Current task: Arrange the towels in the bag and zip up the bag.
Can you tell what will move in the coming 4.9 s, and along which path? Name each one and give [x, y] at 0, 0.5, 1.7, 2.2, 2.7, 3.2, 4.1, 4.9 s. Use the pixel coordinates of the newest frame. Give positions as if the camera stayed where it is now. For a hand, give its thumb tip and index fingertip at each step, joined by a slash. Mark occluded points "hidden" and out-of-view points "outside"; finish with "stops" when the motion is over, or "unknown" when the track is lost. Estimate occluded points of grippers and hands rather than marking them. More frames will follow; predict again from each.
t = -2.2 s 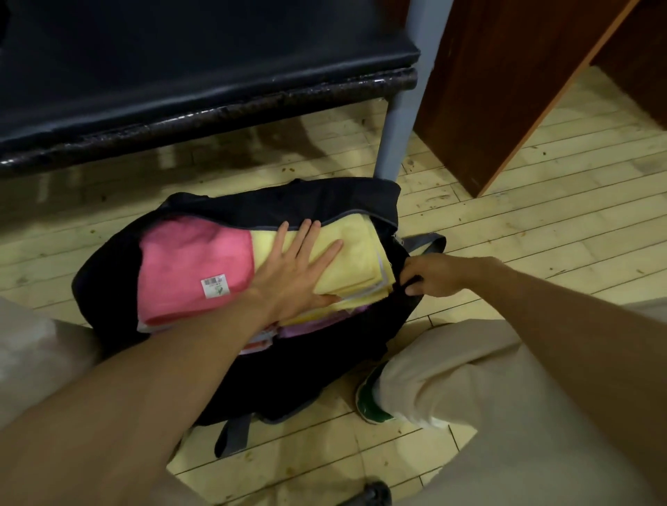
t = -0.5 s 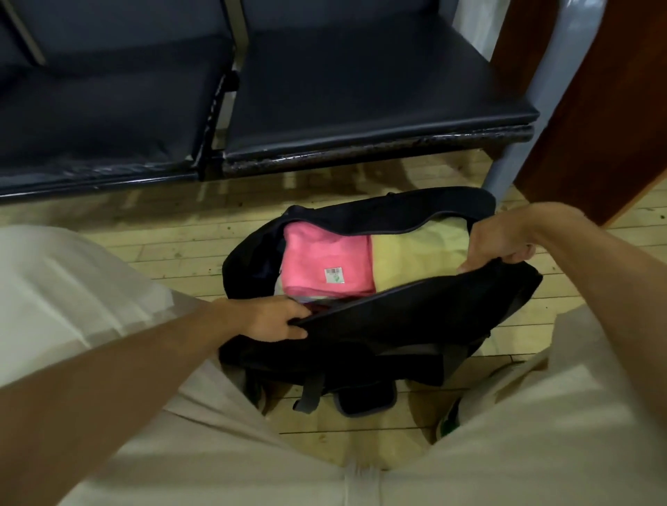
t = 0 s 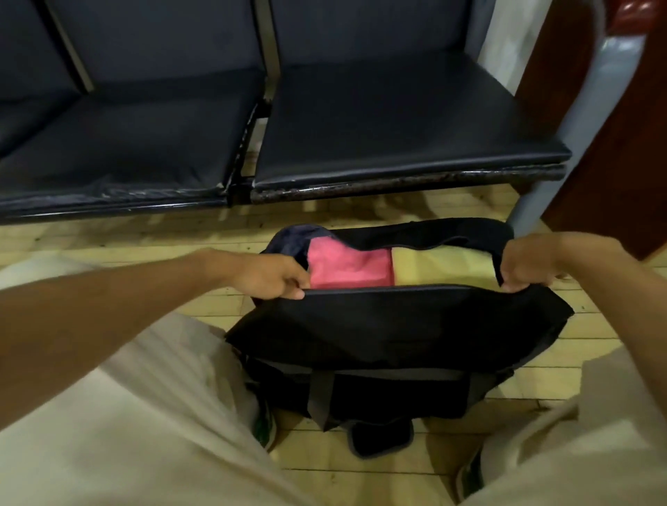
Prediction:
pink folded towel: [349, 267] [349, 267] [340, 277] [346, 268] [346, 268] [338, 263] [323, 271] [329, 270]
yellow folded towel: [443, 268] [443, 268] [443, 268] [443, 268] [437, 276] [432, 282] [423, 290] [428, 291]
left hand: [302, 293]/[296, 298] [331, 267]/[325, 265] [333, 289]/[325, 287] [330, 249]/[327, 255] [412, 285]/[402, 291] [399, 272]/[405, 245] [410, 306]/[422, 280] [397, 299]/[412, 288]
right hand: [503, 288]/[519, 284] [390, 271]/[389, 278] [350, 294]/[360, 308] [401, 251]/[410, 268] [448, 289]/[484, 296] [441, 289]/[473, 293] [435, 295]/[469, 294] [439, 305]/[454, 278]

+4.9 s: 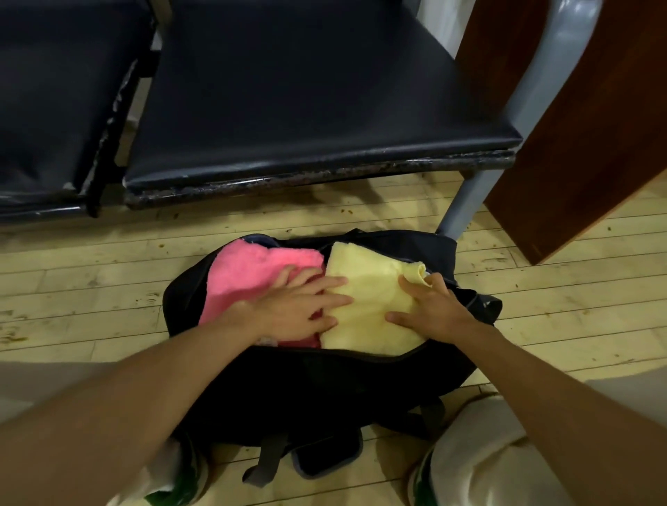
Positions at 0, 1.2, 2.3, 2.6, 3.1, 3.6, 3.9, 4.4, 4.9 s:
black duffel bag: [323, 342] [328, 333] [325, 338] [310, 334] [316, 339] [324, 342] [327, 336] [323, 343] [324, 353]
pink folded towel: [253, 285] [253, 289] [260, 298] [248, 301] [257, 313] [267, 320] stops
yellow folded towel: [372, 298] [383, 302] [383, 301] [383, 301] [383, 301] [383, 301] [390, 305] [389, 307] [389, 344]
left hand: [337, 314]/[355, 296] [358, 325]/[371, 290] [190, 233]/[192, 230] [195, 228]/[200, 229] [218, 260]/[231, 243] [251, 286]/[263, 273] [372, 314]/[378, 271] [386, 324]/[388, 281] [287, 305]/[299, 269]
right hand: [385, 314]/[400, 277] [373, 220]/[376, 227] [214, 318]/[209, 261] [196, 315]/[198, 273] [231, 311]/[226, 275] [386, 249]/[379, 231] [388, 222]/[387, 222] [396, 221]/[395, 224] [400, 298]/[379, 293]

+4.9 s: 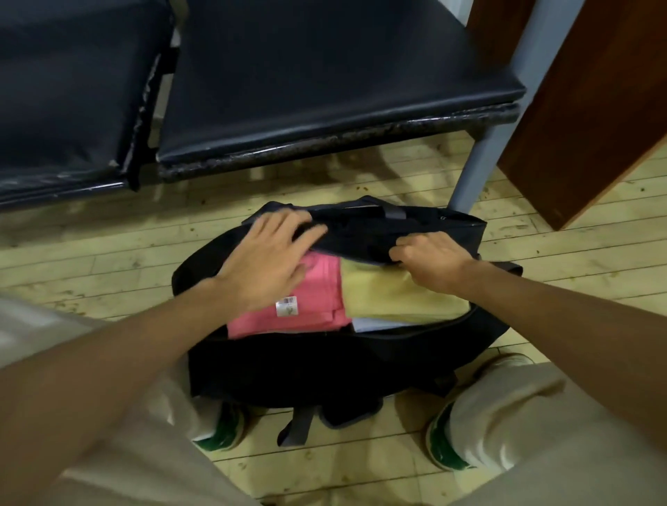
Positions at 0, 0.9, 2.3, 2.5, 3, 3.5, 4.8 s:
black duffel bag: [339, 308] [329, 312] [336, 298] [338, 298] [336, 294] [333, 293] [356, 297]
left hand: [303, 262]/[312, 231] [300, 303]/[307, 258] [240, 290]/[231, 290] [202, 311]/[197, 305] [277, 270]/[273, 276] [314, 267]/[312, 267] [484, 235]/[469, 242]
right hand: [410, 256]/[390, 255] [359, 345]/[363, 319] [336, 261]/[337, 260] [329, 265]/[332, 261] [327, 264]/[341, 264] [444, 258]/[451, 254] [478, 251]/[466, 250]

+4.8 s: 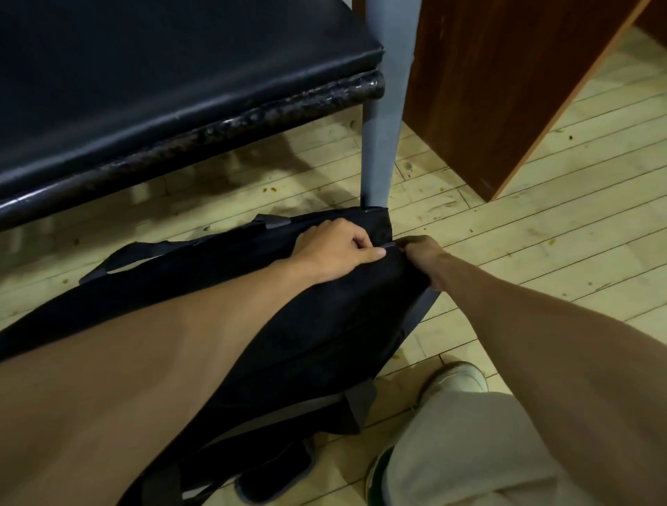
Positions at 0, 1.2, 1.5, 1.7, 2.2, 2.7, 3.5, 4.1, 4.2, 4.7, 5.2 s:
black duffel bag: [250, 349] [251, 352] [262, 344] [263, 341] [263, 342] [256, 343] [259, 338] [249, 344] [245, 345] [208, 369] [184, 390]
left hand: [388, 246]/[372, 256] [405, 245]/[387, 231] [411, 251]/[389, 242] [415, 238]/[390, 252] [383, 234]/[378, 249] [394, 246]/[392, 250] [395, 227]/[387, 247] [383, 217]/[370, 239] [364, 224]/[350, 249] [248, 260]/[248, 292] [200, 283]/[205, 317]
right hand: [398, 252]/[386, 251] [408, 228]/[409, 239] [412, 221]/[401, 243] [416, 223]/[402, 246] [414, 249]/[408, 252] [403, 241]/[409, 244] [401, 241]/[397, 263] [399, 229]/[406, 237] [404, 231]/[405, 238] [352, 221]/[358, 214] [283, 272]/[289, 267]

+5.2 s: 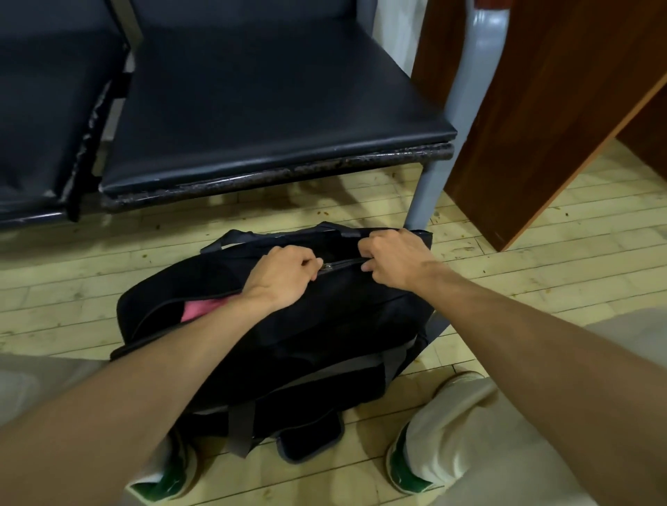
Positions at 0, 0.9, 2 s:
black duffel bag: [287, 329] [261, 332] [268, 335]
left hand: [318, 254]/[314, 278] [108, 304]/[105, 332] [109, 327]/[99, 327]
right hand: [363, 261]/[370, 257] [200, 298]/[196, 292] [152, 318]/[166, 315]

